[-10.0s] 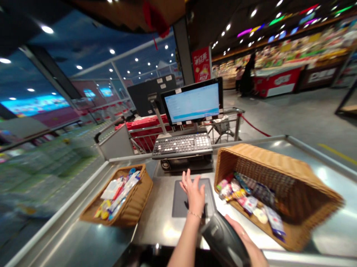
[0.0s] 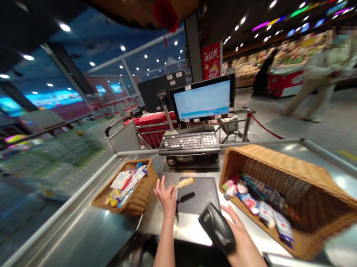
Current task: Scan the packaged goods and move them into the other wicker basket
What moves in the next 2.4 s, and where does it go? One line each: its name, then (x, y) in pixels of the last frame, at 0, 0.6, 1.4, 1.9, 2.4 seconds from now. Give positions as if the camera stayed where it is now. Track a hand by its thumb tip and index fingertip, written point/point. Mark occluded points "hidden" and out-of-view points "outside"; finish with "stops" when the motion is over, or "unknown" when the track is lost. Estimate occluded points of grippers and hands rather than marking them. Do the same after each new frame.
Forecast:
yellow candy stick pack: (185, 182) (178, 184) (173, 183) (171, 183) (169, 183)
left hand: (173, 187)/(175, 189) (166, 190)/(169, 191) (162, 190)/(164, 191) (160, 190)/(161, 190) (158, 190)/(160, 190)
right hand: (217, 236)/(213, 217) (215, 235)/(211, 215) (214, 234)/(208, 221) stops

